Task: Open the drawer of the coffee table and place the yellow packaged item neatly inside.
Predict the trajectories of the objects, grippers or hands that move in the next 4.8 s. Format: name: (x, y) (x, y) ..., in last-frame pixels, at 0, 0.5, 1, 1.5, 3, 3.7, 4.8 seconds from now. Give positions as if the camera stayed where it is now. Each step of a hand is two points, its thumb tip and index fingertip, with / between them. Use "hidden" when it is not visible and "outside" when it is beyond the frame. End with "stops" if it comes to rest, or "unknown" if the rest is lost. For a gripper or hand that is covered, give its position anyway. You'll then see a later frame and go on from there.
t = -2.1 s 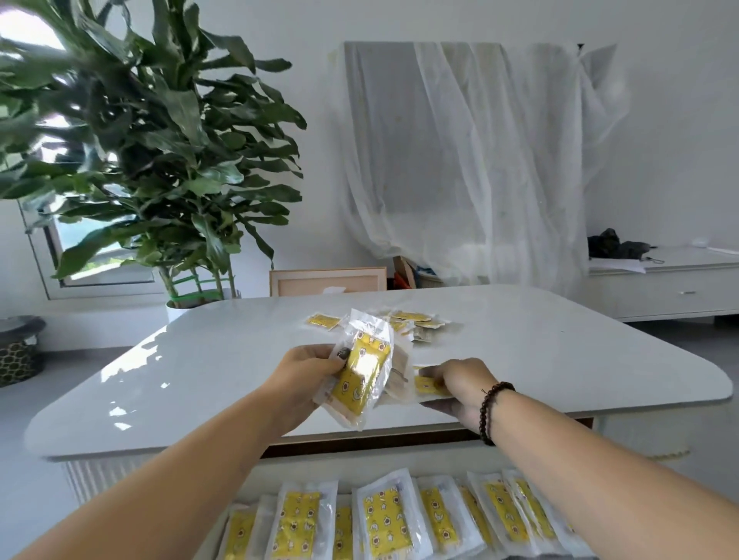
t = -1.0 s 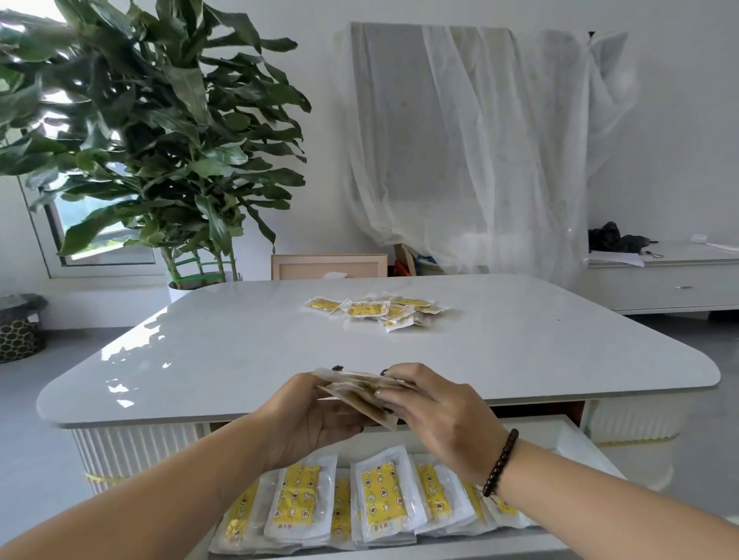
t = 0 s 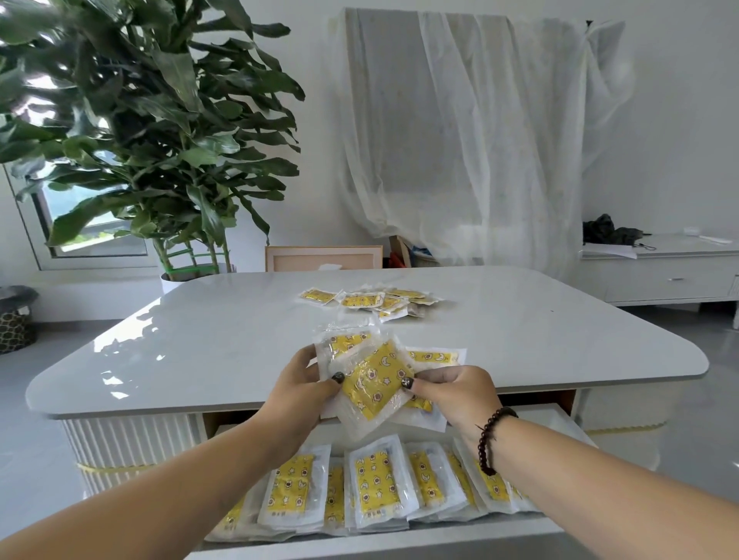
yellow packets in clear wrappers: (372, 380) (352, 410) (352, 433) (340, 474) hidden (340, 476) (340, 476)
yellow packets in clear wrappers: (432, 369) (421, 373) (415, 378) (416, 392) (288, 453) (251, 480) (249, 489)
left hand: (338, 389)/(339, 351) (329, 386)/(338, 389) (349, 441)/(350, 426) (333, 477)/(328, 471) (267, 460)/(272, 457) (237, 494)/(240, 507) (324, 353)/(339, 346)
right hand: (405, 382)/(408, 380) (407, 388)/(414, 372) (416, 386)/(421, 356) (420, 389)/(442, 348) (308, 457)/(311, 449) (271, 469)/(286, 465) (403, 344)/(398, 344)

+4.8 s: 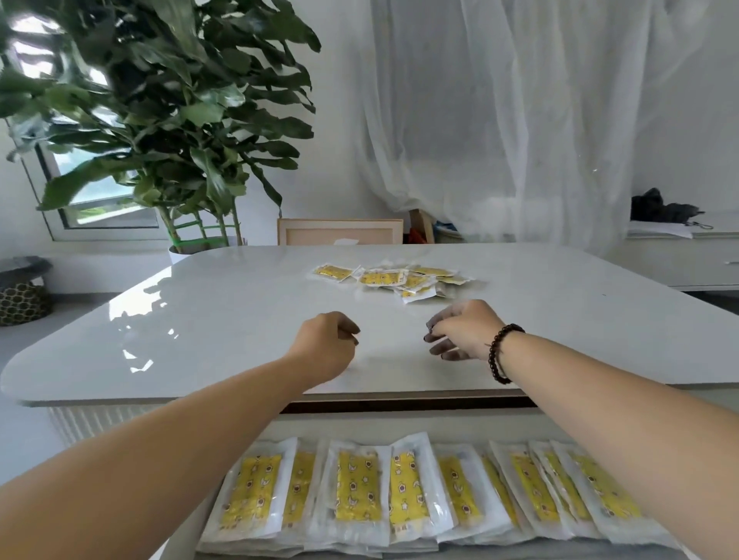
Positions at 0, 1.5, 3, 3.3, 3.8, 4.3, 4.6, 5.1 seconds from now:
small stack of yellow packets: hidden hidden (347, 347) (320, 358) (374, 391) (372, 428) (349, 400) (338, 382)
left hand: (340, 338)/(357, 330) (394, 289)/(377, 286) (338, 343)/(340, 342) (295, 318)/(335, 338) (352, 392)/(355, 366) (376, 432)/(358, 402) (351, 408)/(334, 391) (338, 381)/(294, 344)
right hand: (435, 330)/(430, 330) (401, 285)/(400, 278) (441, 307)/(436, 295) (416, 364)/(404, 352) (428, 350)/(415, 339) (393, 381)/(402, 387) (452, 327)/(451, 312) (481, 304)/(479, 313)

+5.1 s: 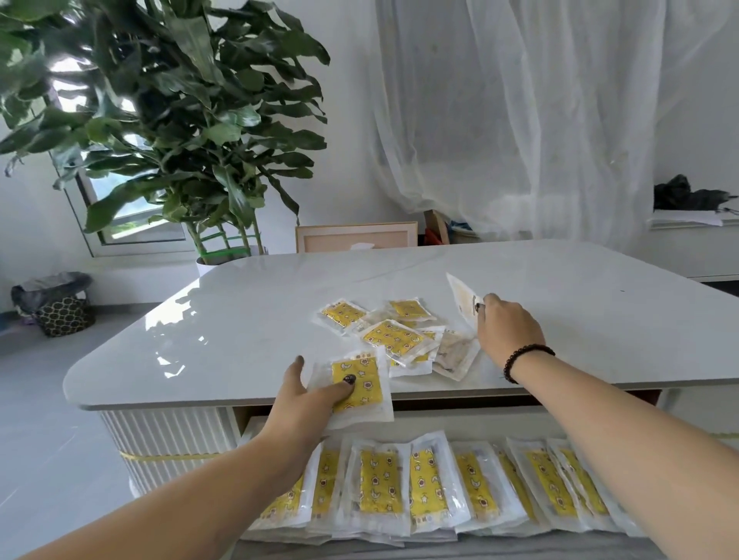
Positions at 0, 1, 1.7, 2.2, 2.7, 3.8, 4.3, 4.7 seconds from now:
small stack of yellow packets: (356, 384) (334, 387) (364, 410) (372, 468) (418, 517) (436, 457) (429, 474) (428, 474)
yellow packet in clear wrapper: (393, 338) (378, 322) (357, 346) (382, 400) (450, 497) (523, 464) (507, 469) (510, 477)
left hand: (356, 383)/(314, 349) (331, 387)/(337, 363) (329, 322)/(379, 352) (360, 398)/(371, 411) (403, 461)/(416, 452) (432, 453)/(435, 432) (426, 473)/(408, 407) (423, 473)/(414, 432)
right hand: (491, 307)/(490, 315) (421, 331)/(404, 322) (421, 374)/(392, 347) (437, 410)/(409, 396) (439, 445)/(431, 416) (522, 450)/(525, 445) (515, 453)/(527, 450) (513, 453)/(534, 456)

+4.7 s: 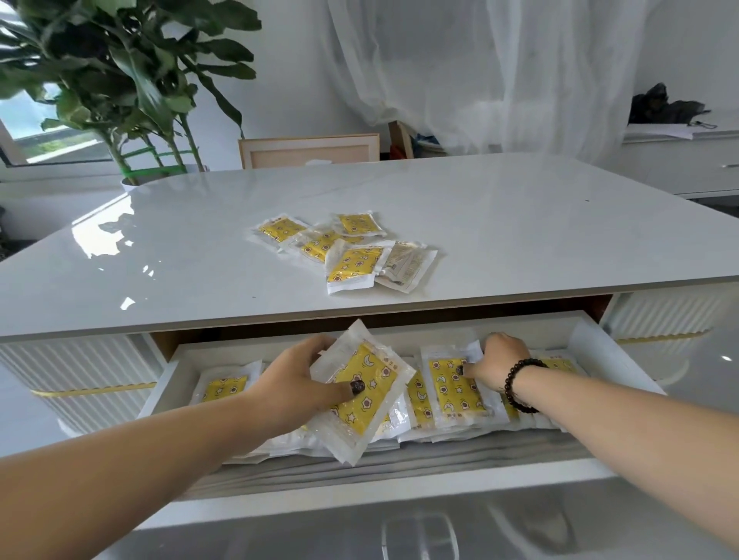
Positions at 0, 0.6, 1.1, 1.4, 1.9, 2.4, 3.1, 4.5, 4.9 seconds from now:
small stack of yellow packets: (363, 389) (336, 385) (266, 371) (256, 379) (283, 374) (286, 384) (280, 393) stops
yellow packet in clear wrapper: (356, 263) (356, 263) (356, 263) (356, 263) (356, 263) (356, 263) (356, 263) (317, 229) (313, 206)
yellow packet with beige back: (405, 266) (405, 266) (405, 266) (405, 266) (405, 266) (405, 266) (405, 266) (388, 236) (433, 205)
left hand: (360, 389)/(353, 348) (328, 386)/(326, 344) (276, 321)/(253, 296) (248, 326)/(247, 320) (256, 397)/(250, 396) (248, 403)/(246, 377) (253, 346)/(261, 326) (302, 254)/(306, 248) (316, 237)/(297, 215)
right hand: (460, 364)/(481, 366) (350, 323)/(348, 325) (269, 373)/(284, 345) (265, 381)/(264, 379) (290, 381)/(306, 375) (293, 381)/(318, 382) (367, 324)/(358, 333) (418, 218)/(417, 228) (478, 153)/(472, 184)

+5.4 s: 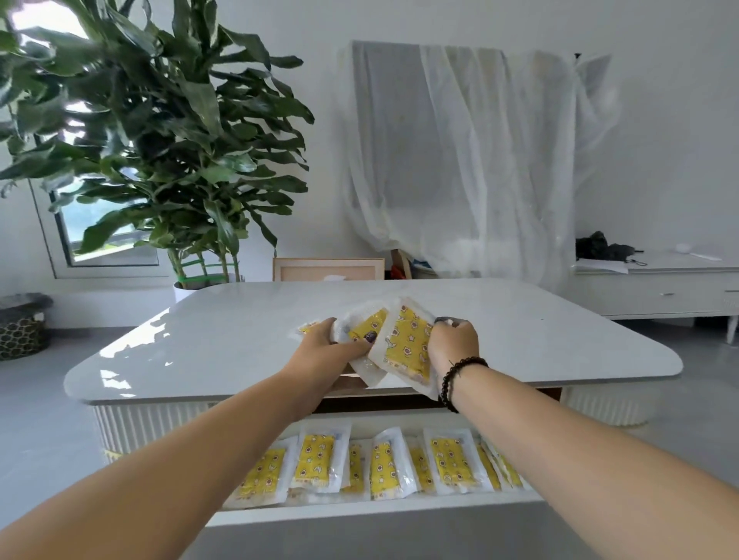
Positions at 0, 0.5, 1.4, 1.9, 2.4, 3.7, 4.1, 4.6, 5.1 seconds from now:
yellow packet in clear wrapper: (368, 331) (356, 351) (368, 361) (382, 380) (396, 383) (491, 449) (482, 456) (485, 457) hidden
yellow packet with beige back: (409, 343) (384, 364) (381, 357) (393, 378) (404, 383) (495, 446) (486, 453) (488, 453) (474, 453)
left hand: (371, 345)/(365, 330) (347, 339)/(368, 338) (358, 361)/(360, 346) (371, 377)/(368, 365) (374, 371)/(373, 378) (435, 419)/(435, 413) (426, 420)/(430, 419) (415, 412)/(420, 411) (375, 379)/(382, 380)
right hand: (445, 322)/(434, 318) (413, 347)/(394, 339) (390, 329)/(406, 346) (402, 356)/(411, 358) (431, 368)/(434, 372) (505, 447)/(509, 446) (495, 449)/(503, 447) (498, 444)/(509, 445) (435, 379)/(441, 382)

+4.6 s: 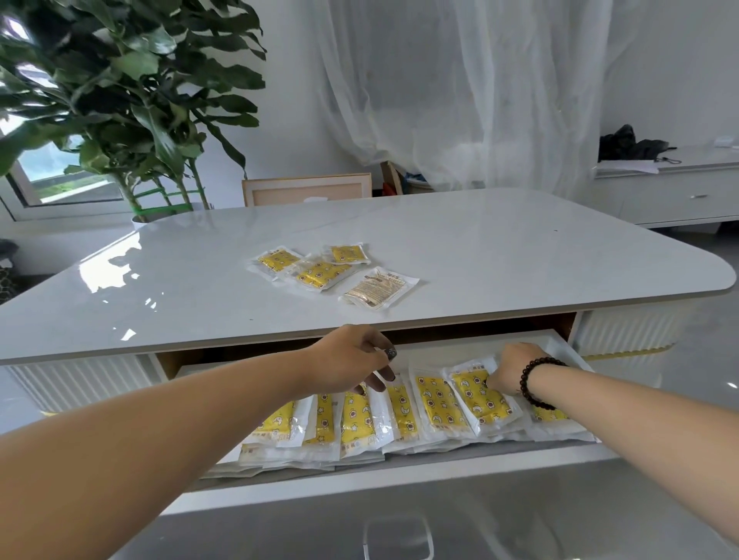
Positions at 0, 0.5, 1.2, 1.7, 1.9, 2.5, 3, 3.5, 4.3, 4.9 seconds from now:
yellow packet with beige back: (482, 395) (463, 399) (463, 399) (463, 399) (463, 399) (463, 399) (463, 399) (463, 399) (463, 399) hidden
yellow packet with beige back: (378, 289) (378, 289) (362, 287) (372, 273) (381, 261) (372, 293) (357, 352) (328, 394) (318, 361) (340, 407)
yellow packet in clear wrapper: (320, 274) (320, 274) (320, 274) (318, 273) (319, 271) (300, 295) (278, 320) (264, 399) (302, 366) (329, 411)
left hand: (387, 354)/(396, 352) (334, 316)/(345, 317) (306, 271)/(277, 263) (311, 276)/(289, 271) (305, 276)/(293, 274) (282, 261)/(286, 266) (287, 319)/(291, 307) (282, 325)/(301, 355) (267, 315)/(271, 339) (321, 405)/(316, 401)
right hand: (495, 381)/(508, 383) (416, 311)/(424, 314) (338, 304)/(362, 275) (369, 275)/(363, 275) (389, 256)/(385, 265) (385, 264)/(387, 226) (338, 305)/(356, 274) (274, 348)/(313, 287) (314, 344)/(335, 324) (340, 388)/(365, 370)

